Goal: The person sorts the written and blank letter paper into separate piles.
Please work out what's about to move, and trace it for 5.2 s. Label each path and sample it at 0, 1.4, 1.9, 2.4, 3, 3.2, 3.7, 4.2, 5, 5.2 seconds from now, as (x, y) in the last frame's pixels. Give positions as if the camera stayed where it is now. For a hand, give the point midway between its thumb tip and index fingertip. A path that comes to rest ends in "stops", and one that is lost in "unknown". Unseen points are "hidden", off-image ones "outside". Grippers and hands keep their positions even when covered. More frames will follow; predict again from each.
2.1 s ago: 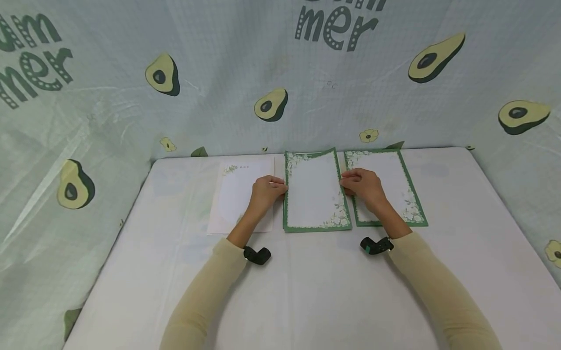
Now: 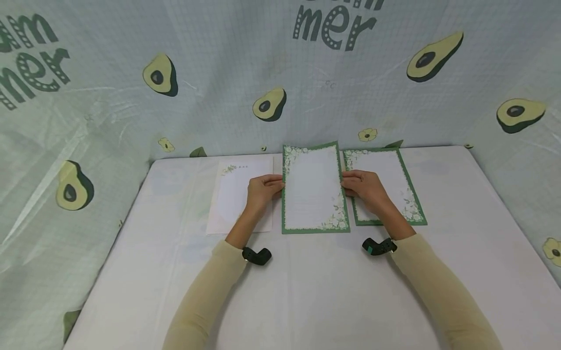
green-bordered floral letter paper: (313, 188) (313, 180) (313, 180) (314, 179) (318, 176) (319, 175) (320, 172) (320, 172) (325, 172) (329, 171)
left hand: (280, 181) (277, 176) (277, 174) (278, 174) (281, 173) (282, 172) (283, 169) (283, 168) (288, 164) (292, 164)
right hand: (339, 178) (341, 173) (342, 174) (343, 174) (347, 169) (348, 168) (350, 166) (351, 165) (354, 164) (360, 165)

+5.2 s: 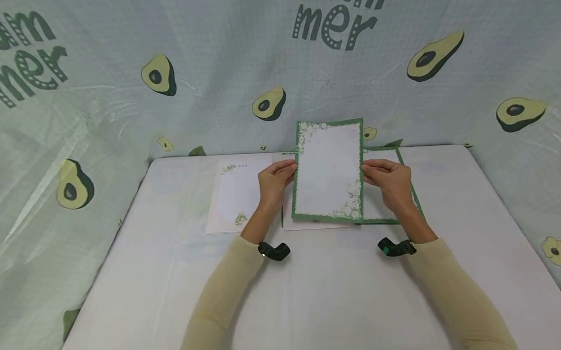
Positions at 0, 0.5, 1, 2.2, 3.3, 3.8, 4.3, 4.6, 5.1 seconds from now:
green-bordered floral letter paper: (329, 171) (342, 172) (356, 171) (382, 178) (387, 175) (386, 174) stops
left hand: (292, 163) (305, 165) (315, 166) (342, 171) stops
right hand: (360, 165) (375, 167) (388, 164) (414, 170) (418, 166) (415, 164) (415, 164) (413, 164) (410, 166)

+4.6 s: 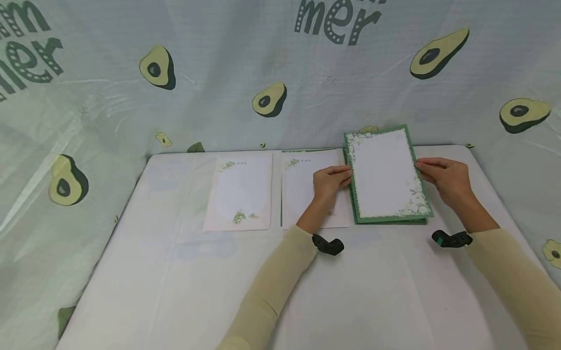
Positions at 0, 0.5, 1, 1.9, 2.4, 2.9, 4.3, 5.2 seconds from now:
left hand: (347, 170) (347, 170) (348, 173) (348, 175) (346, 175) (345, 176) (325, 173) (291, 175)
right hand: (415, 163) (412, 165) (412, 167) (409, 168) (408, 170) (408, 175) (404, 171) (376, 177)

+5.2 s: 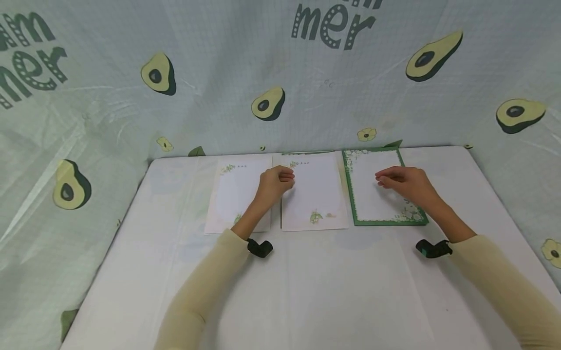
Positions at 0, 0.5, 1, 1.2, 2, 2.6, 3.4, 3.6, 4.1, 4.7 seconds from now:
left hand: (290, 177) (275, 177) (274, 181) (276, 181) (279, 184) (281, 182) (281, 179) (280, 179) (277, 176) (274, 175)
right hand: (375, 178) (361, 180) (347, 181) (344, 181) (339, 180) (339, 181) (337, 177) (337, 176) stops

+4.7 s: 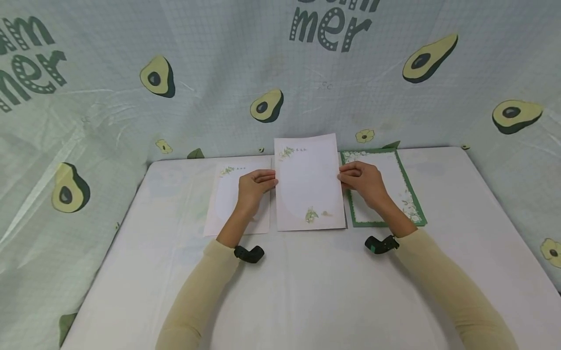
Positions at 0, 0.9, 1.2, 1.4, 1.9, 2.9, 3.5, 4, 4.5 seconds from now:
pale pink letter paper with writing: (308, 182) (295, 183) (289, 184) (285, 184) (274, 185) (248, 188) (240, 188) stops
left hand: (273, 176) (260, 176) (254, 177) (250, 178) (240, 179) (213, 183) (205, 182) stops
right hand: (335, 173) (323, 173) (316, 174) (312, 175) (302, 176) (275, 177) (267, 177) (262, 180) (263, 182)

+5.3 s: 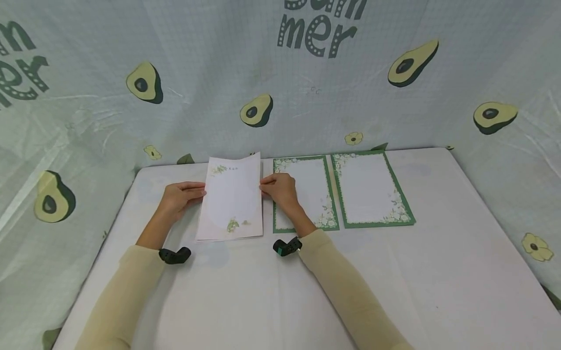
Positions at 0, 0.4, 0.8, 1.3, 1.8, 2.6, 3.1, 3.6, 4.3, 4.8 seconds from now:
left hand: (201, 188) (203, 189) (203, 190) (200, 192) (206, 185) (240, 187) (259, 188) (267, 182) stops
right hand: (256, 185) (257, 187) (258, 187) (257, 185) (269, 178) (320, 180) (329, 181) stops

